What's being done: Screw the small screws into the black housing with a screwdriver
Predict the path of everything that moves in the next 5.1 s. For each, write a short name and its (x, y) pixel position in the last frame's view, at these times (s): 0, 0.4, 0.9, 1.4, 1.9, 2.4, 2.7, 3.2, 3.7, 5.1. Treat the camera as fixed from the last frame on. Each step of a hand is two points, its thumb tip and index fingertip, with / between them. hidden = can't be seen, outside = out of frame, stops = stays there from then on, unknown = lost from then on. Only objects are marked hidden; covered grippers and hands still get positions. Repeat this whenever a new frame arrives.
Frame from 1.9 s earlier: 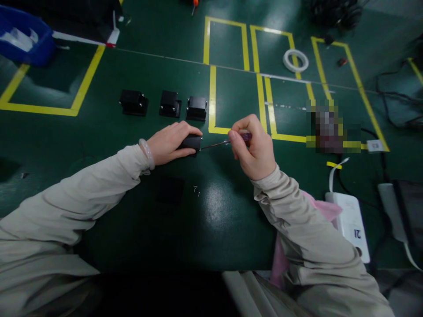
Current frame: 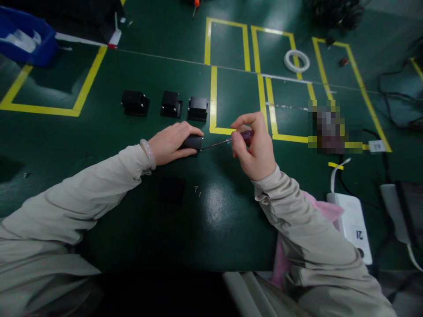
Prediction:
right hand: (232, 131)/(231, 128) (230, 131)/(230, 130) (230, 133)/(228, 132) (231, 131)/(229, 132) (227, 133)/(228, 137) stops

